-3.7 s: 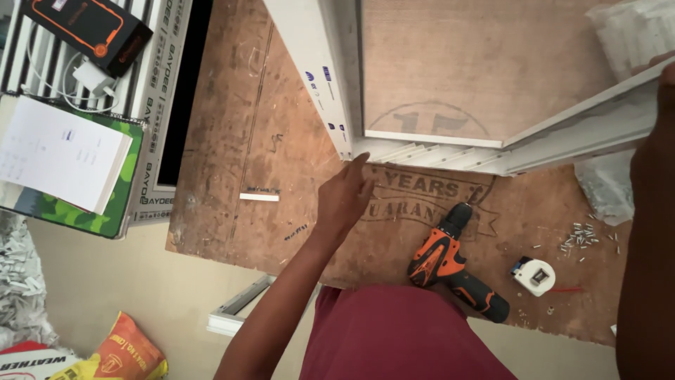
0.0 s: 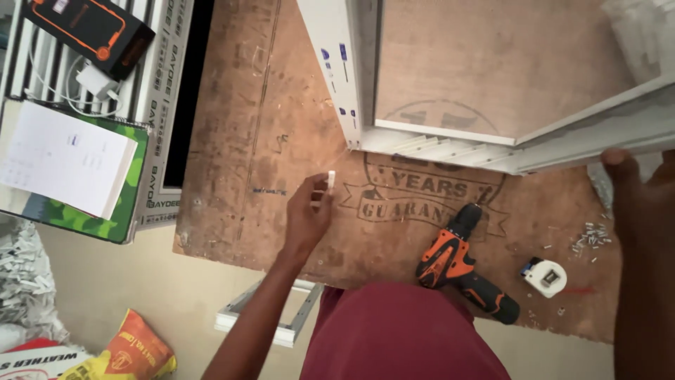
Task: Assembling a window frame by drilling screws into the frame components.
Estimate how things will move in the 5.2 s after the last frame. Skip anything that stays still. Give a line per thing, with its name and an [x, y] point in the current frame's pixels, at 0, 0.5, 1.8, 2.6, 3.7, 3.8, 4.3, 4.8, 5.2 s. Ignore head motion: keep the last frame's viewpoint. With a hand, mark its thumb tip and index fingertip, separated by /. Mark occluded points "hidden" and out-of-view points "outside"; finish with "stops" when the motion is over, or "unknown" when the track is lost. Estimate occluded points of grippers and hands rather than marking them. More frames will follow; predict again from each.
short white plastic strip: [331, 182] [372, 154] [384, 142] [376, 148] stops
left hand: [332, 192]/[327, 177] [365, 170]/[368, 149] [369, 159]/[376, 137] [362, 159]/[362, 147] [365, 166]/[367, 157] [369, 165]/[368, 156] stops
right hand: [608, 156]/[647, 132] [491, 187]/[502, 170] [408, 161]/[403, 137] [402, 159]/[400, 140] [380, 161]/[376, 147] stops

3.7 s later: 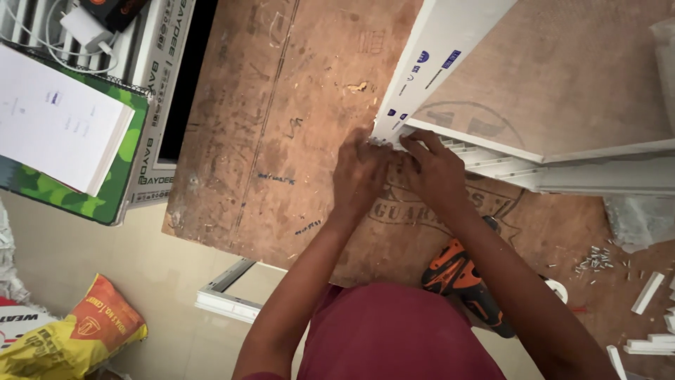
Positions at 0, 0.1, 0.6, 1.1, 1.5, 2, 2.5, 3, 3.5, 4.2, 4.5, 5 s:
orange and black cordless drill: [456, 274] [456, 274] [456, 274] [456, 274] [456, 274] [456, 274] [456, 274] [456, 274] [456, 274] [456, 274] [456, 274] [461, 261]
small metal screw: hidden hidden hidden hidden hidden hidden hidden [594, 270] [516, 203] [503, 196] [510, 191] [510, 191]
right hand: [404, 157]/[401, 141] [402, 157]/[401, 141] [404, 158]/[400, 139] [406, 158]/[401, 139] [407, 157]/[401, 139] [468, 220]/[472, 200] [631, 270]/[637, 261] [592, 279]/[600, 274] [525, 204]/[527, 196] [511, 192]/[514, 188] [507, 208]/[520, 193] [458, 296]/[478, 236]

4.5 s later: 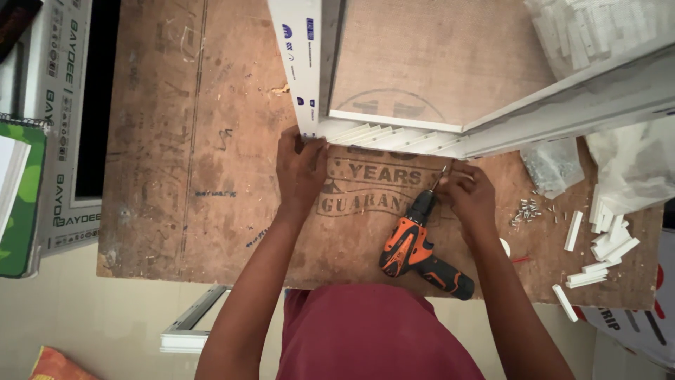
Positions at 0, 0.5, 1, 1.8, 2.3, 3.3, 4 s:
orange and black cordless drill: [413, 249] [415, 242] [433, 234] [394, 127] [397, 120] [387, 120] [386, 116]
small metal screw: [445, 168] [443, 168] [379, 157] hidden hidden hidden hidden
right hand: [445, 184]/[454, 169] [416, 275]/[424, 215] [426, 263]/[443, 218] [373, 153]/[390, 120] [378, 142]/[394, 110] [364, 140]/[392, 110] [370, 138]/[392, 108]

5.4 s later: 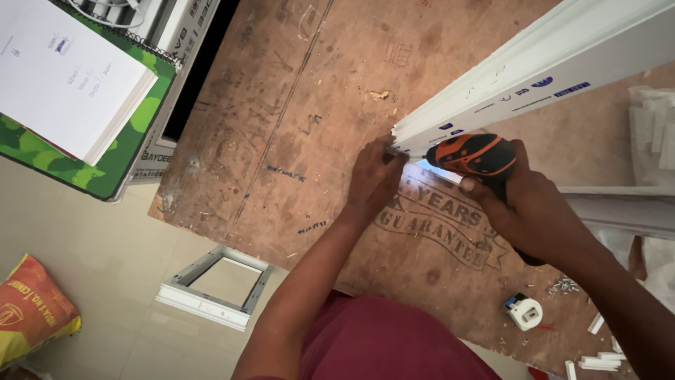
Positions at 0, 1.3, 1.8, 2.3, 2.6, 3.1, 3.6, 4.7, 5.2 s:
orange and black cordless drill: [480, 161] [467, 296] [453, 298] [453, 298] [453, 298] [453, 298] [453, 298] [555, 219] [533, 175]
small metal screw: hidden hidden hidden [592, 288] [547, 262] [472, 217] [472, 217] [462, 161] [429, 157]
left hand: [400, 163]/[405, 156] [410, 158]/[403, 143] [412, 161]/[417, 146] [413, 160]/[421, 146] [414, 162]/[421, 147] [408, 163]/[416, 148] stops
right hand: [464, 180]/[497, 156] [479, 322]/[474, 275] [486, 319]/[496, 286] [596, 299]/[600, 298] [553, 274]/[555, 265] [478, 216]/[479, 213] [479, 224]/[483, 213] [528, 250]/[549, 222] [523, 199]/[531, 171]

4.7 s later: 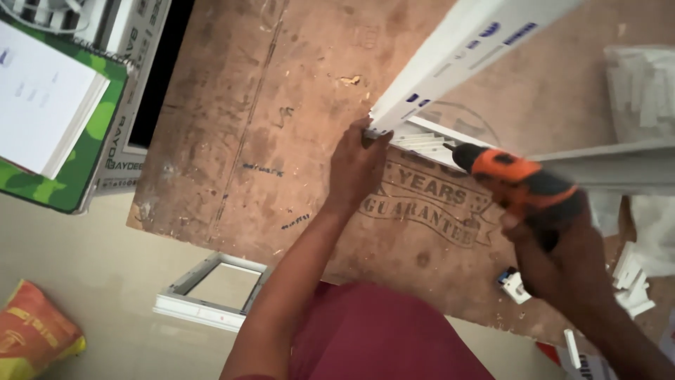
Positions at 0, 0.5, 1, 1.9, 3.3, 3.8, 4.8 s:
orange and black cordless drill: [529, 188] [503, 145] [497, 141] [483, 130] [516, 159] [539, 260] [488, 266]
small metal screw: [435, 139] [400, 138] [399, 138] hidden hidden hidden hidden
left hand: [384, 146]/[390, 133] [384, 146]/[389, 136] [382, 148]/[389, 136] [382, 146]/[384, 136] [382, 147]/[388, 133] [386, 154]/[390, 130] [396, 147]/[410, 139]
right hand: [506, 223]/[526, 192] [496, 170]/[503, 142] [487, 164]/[499, 134] [470, 153]/[492, 128] [515, 197]/[541, 171] [534, 288]/[553, 258] [466, 287]/[495, 256]

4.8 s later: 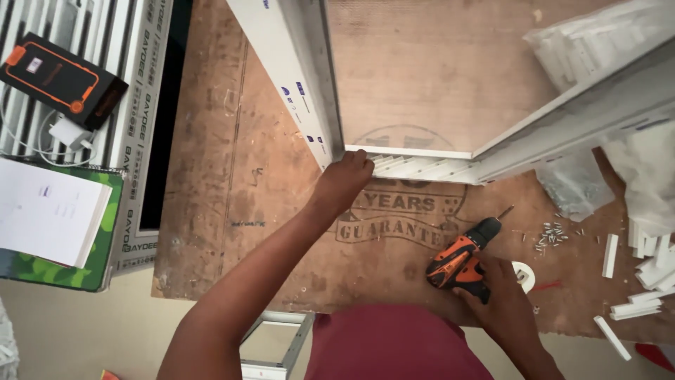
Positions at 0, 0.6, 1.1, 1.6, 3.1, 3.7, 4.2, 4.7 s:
white window frame: [409, 166] [409, 166] [409, 166] [409, 166] [335, 107] [330, 122] [385, 166] [375, 161]
short white plastic strip: hidden hidden [394, 201] [400, 245] stops
short white plastic strip: hidden hidden [392, 207] [412, 273] stops
left hand: [354, 179]/[363, 169] [357, 178]/[363, 166] [376, 217]/[376, 200] [349, 144]/[300, 110] [275, 123]/[240, 50] [370, 239]/[360, 221] [259, 162]/[245, 154] [294, 123]/[261, 102]
right hand: [457, 292]/[478, 254] [455, 291]/[476, 251] [463, 293]/[485, 254] [574, 173]/[659, 129] [488, 126]/[538, 69] [362, 101]/[360, 21] [453, 62]/outside [497, 98]/[521, 87]

